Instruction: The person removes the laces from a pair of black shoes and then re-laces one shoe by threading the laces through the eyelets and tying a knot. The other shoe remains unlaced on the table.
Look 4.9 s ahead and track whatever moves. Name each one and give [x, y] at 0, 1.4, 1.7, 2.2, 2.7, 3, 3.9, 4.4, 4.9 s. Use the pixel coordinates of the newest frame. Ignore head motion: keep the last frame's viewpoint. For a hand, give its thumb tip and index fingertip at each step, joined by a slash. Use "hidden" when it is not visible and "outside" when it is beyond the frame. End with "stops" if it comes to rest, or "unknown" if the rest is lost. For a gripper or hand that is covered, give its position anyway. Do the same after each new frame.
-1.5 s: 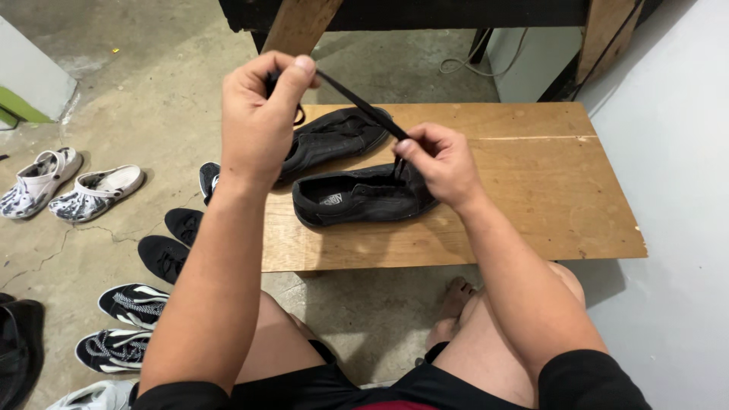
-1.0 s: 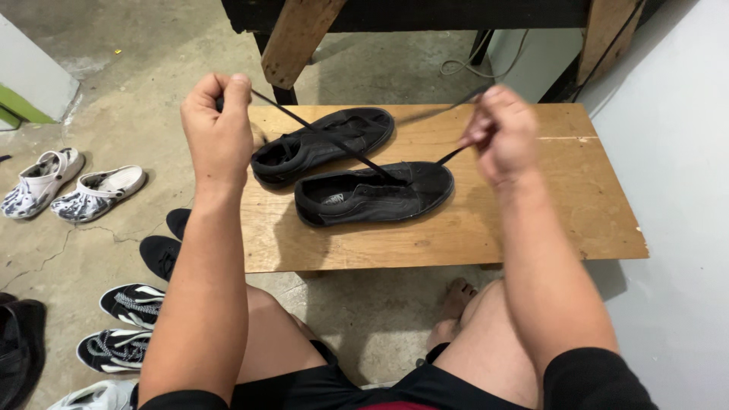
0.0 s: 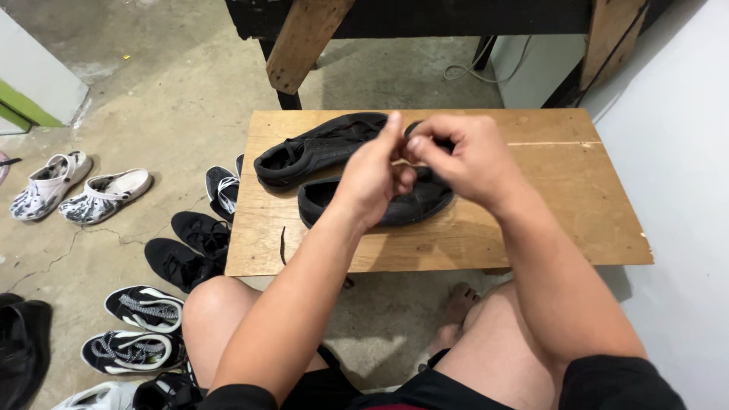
black low-top sneaker: [390, 207] [390, 207] [390, 207] [384, 195] [379, 196] stops
black shoelace: [412, 163] [439, 150] [455, 196] [453, 204] [453, 205] [454, 211] [449, 215] [449, 214] [445, 219]
left hand: [399, 121]/[421, 143] [405, 149]/[410, 163] [411, 176]/[413, 162] [373, 177]/[359, 174] [357, 182]/[351, 189] [359, 182]/[361, 179] [402, 182]/[393, 179] [396, 176]/[392, 176] [398, 177]/[391, 174]
right hand: [421, 140]/[418, 138] [474, 149]/[474, 157] [440, 162]/[423, 143] [420, 159]/[416, 165] [436, 147]/[433, 148] [419, 154]/[418, 161] [423, 150]/[422, 157] [428, 153]/[421, 149] [418, 163]/[416, 161]

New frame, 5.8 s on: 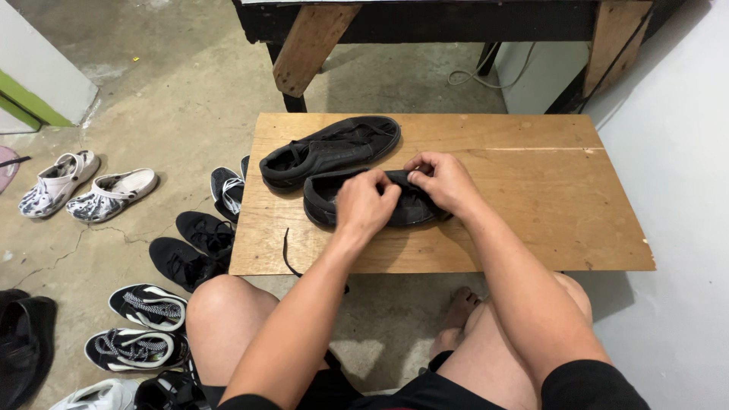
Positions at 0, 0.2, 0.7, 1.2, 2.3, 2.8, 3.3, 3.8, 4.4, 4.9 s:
black shoelace: [404, 189] [372, 171] [292, 209] [334, 245] [332, 276] [333, 263] [349, 267] [404, 167] [399, 160] [421, 170]
left hand: [392, 185]/[387, 186] [321, 144]/[327, 152] [272, 202]/[272, 198] [355, 188]/[335, 171] [365, 211]/[349, 203] [359, 200]/[355, 196] [393, 200]/[390, 202] [377, 162]/[371, 182] [381, 182]/[383, 169] [371, 175]/[372, 168]
right hand: [411, 178]/[409, 170] [412, 178]/[409, 167] [414, 175]/[410, 162] [410, 184]/[406, 169] [422, 165]/[415, 163] [422, 165]/[415, 164] [421, 162]/[414, 161] [428, 179]/[420, 180] [441, 163]/[429, 133] [459, 167]/[456, 171]

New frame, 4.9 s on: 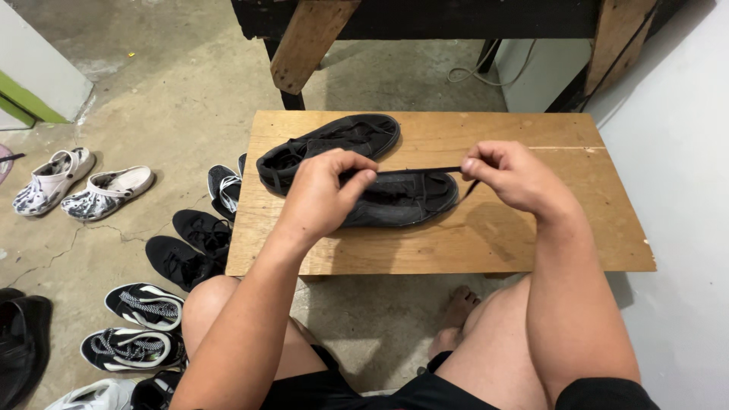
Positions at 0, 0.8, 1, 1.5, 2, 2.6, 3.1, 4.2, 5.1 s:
black shoelace: [421, 171] [448, 216] [452, 216] [454, 219] [454, 220] [436, 212] [409, 192] [405, 198] [246, 145]
left hand: [371, 176]/[371, 168] [373, 207]/[354, 188] [381, 204]/[365, 183] [384, 194]/[368, 194] [396, 214]/[394, 199] [396, 200]/[404, 196] [398, 201]/[405, 197] [399, 200]/[403, 197] [187, 77]/[196, 83]
right hand: [459, 167]/[456, 171] [433, 165]/[427, 165] [436, 162]/[433, 164] [429, 181]/[427, 183] [429, 183]/[430, 182] [422, 190]/[424, 187] [415, 193]/[424, 192] [408, 205]/[416, 200] [410, 206]/[410, 192]

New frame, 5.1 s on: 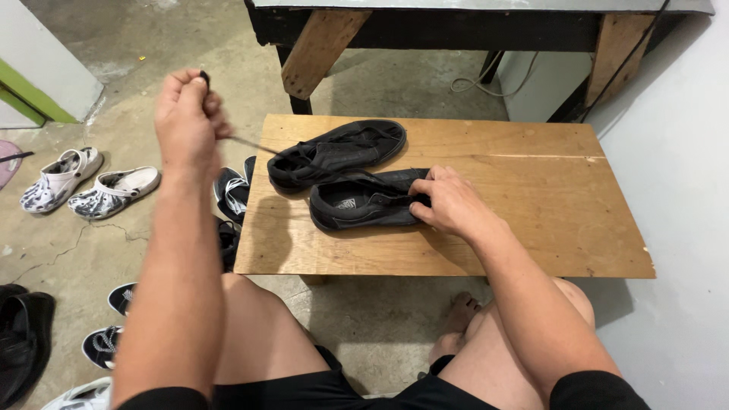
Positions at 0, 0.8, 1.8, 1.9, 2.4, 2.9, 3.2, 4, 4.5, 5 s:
black shoelace: [256, 146] [277, 115] [455, 141] [453, 145] [525, 206] [418, 161] [493, 199] stops
left hand: [203, 80]/[211, 86] [118, 27]/[153, 63] [438, 151]/[433, 131] [425, 157]/[418, 144] [363, 191]/[370, 180] [382, 185]/[389, 186] [389, 189]/[392, 187] [396, 189]/[394, 188] [393, 189]/[388, 189] [396, 194]/[383, 200]
right hand: [414, 209]/[414, 195] [412, 207]/[412, 193] [461, 139]/[451, 138] [503, 121]/[493, 121] [651, 91]/[644, 97] [429, 164]/[423, 157] [421, 176]/[416, 168] [404, 180]/[406, 177] stops

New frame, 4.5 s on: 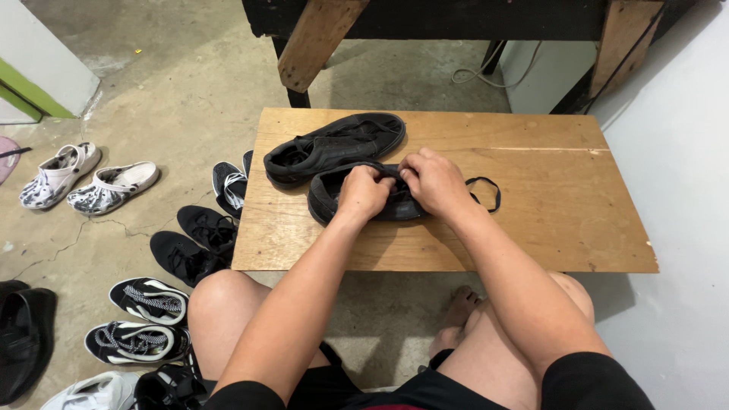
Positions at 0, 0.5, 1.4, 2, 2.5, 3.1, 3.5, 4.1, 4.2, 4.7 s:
black shoelace: [489, 189] [489, 189] [490, 188] [490, 187] [489, 188] [489, 187] [489, 188] [316, 194] [325, 192] [231, 144]
left hand: [392, 181]/[387, 181] [395, 186]/[383, 192] [392, 181]/[384, 183] [394, 184]/[388, 182] [401, 185]/[394, 181] [396, 180]/[389, 173] [391, 179]/[386, 177] [310, 182]/[302, 174] [292, 173]/[296, 175] [156, 97]/[171, 117]

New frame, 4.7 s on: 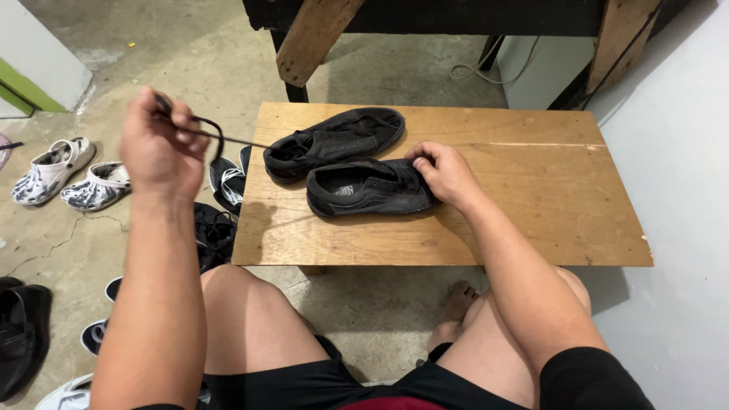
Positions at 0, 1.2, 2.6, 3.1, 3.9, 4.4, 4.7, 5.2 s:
black shoelace: [228, 138] [517, 144] [432, 222] [443, 218] [445, 222] [442, 220] [439, 219] [435, 227]
left hand: [151, 89]/[166, 111] [389, 187]/[379, 180] [395, 187]/[395, 179] [401, 188]/[394, 182] [395, 198]/[393, 185] [389, 181]/[395, 184] [388, 182]/[397, 182] [387, 176]/[397, 179]
right hand: [416, 161]/[410, 157] [653, 67]/[645, 79] [397, 173]/[390, 164] [395, 178]/[391, 190] [413, 179]/[409, 180] [416, 179]/[413, 176] [420, 175]/[418, 167] [406, 183]/[405, 172]

